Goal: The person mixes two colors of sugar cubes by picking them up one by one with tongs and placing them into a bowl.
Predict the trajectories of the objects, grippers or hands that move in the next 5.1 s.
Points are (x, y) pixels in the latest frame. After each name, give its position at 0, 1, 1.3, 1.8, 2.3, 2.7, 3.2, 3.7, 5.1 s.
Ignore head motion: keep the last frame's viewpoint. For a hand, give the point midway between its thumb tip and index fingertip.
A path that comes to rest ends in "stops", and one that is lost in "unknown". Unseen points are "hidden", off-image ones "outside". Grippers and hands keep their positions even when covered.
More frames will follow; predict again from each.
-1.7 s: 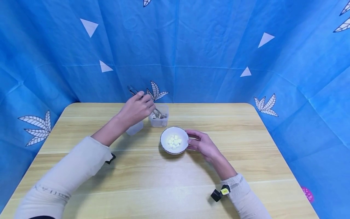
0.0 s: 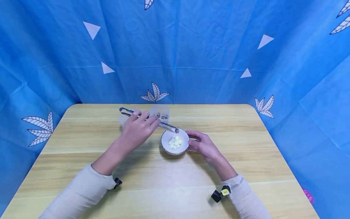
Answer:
metal tongs: (149, 120) (152, 121) (149, 116) (142, 104) (142, 99) (147, 100) (154, 101) (162, 105) (159, 104)
brown sugar cube: (177, 131) (180, 139) stops
left hand: (154, 121) (157, 121) (153, 116) (147, 104) (146, 99) (149, 102) (155, 105) (160, 108) (156, 109)

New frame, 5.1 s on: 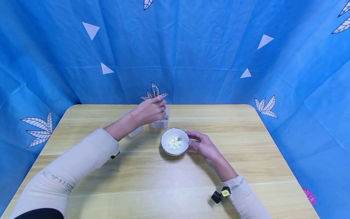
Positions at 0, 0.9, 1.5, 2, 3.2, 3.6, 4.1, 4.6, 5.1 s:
metal tongs: (159, 105) (147, 101) (138, 104) (146, 118) (146, 101) (152, 101) (152, 101) (144, 103) (131, 107)
brown sugar cube: hidden (163, 117) (163, 118) (174, 133) (173, 141) stops
left hand: (156, 109) (148, 102) (142, 104) (150, 119) (147, 103) (151, 104) (152, 104) (146, 106) (136, 108)

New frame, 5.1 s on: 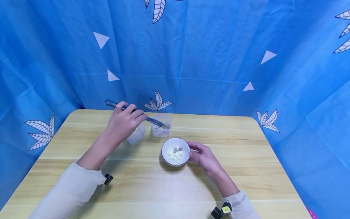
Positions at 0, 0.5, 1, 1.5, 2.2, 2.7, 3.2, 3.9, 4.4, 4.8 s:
metal tongs: (136, 114) (135, 128) (143, 139) (145, 138) (136, 117) (143, 107) (152, 106) (157, 108) (161, 108) (161, 108)
brown sugar cube: (165, 127) (168, 139) (176, 150) stops
left hand: (140, 115) (141, 130) (147, 139) (149, 140) (143, 119) (147, 107) (153, 108) (155, 111) (158, 113) (157, 113)

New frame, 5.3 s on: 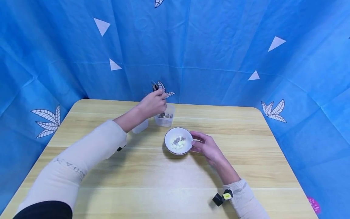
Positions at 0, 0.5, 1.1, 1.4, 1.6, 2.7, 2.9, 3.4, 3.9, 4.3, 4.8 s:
metal tongs: (159, 99) (148, 97) (142, 106) (144, 115) (146, 120) (144, 113) (143, 105) (149, 98) (154, 99) stops
brown sugar cube: (164, 115) (164, 111) (171, 116) (172, 125) (175, 130) (173, 138) stops
left hand: (157, 103) (150, 99) (147, 107) (150, 117) (153, 121) (151, 114) (150, 106) (152, 98) (154, 102) (154, 105) (152, 106)

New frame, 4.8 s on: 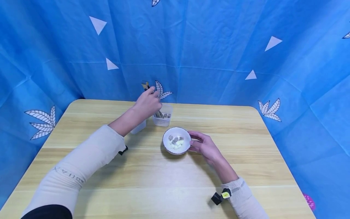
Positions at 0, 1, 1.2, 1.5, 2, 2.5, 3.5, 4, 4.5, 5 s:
metal tongs: (153, 100) (144, 102) (143, 102) (140, 105) (136, 110) (142, 122) (138, 116) (135, 106) (141, 103) (147, 103)
brown sugar cube: hidden (164, 114) (166, 115) (167, 114) (168, 116) (172, 129) (174, 139) stops
left hand: (150, 106) (145, 104) (145, 104) (146, 105) (144, 110) (149, 123) (147, 118) (142, 106) (144, 106) (148, 107)

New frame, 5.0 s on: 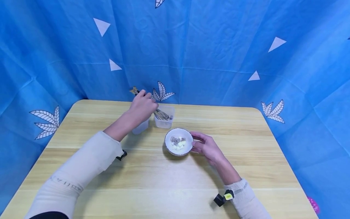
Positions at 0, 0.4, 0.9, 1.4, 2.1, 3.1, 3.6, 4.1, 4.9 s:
metal tongs: (150, 104) (151, 105) (150, 105) (146, 104) (145, 111) (153, 125) (149, 119) (144, 107) (151, 103)
brown sugar cube: hidden (167, 118) (167, 118) (169, 116) (174, 119) (177, 137) stops
left hand: (150, 108) (150, 109) (150, 109) (149, 105) (152, 111) (159, 126) (156, 120) (152, 107) (151, 105)

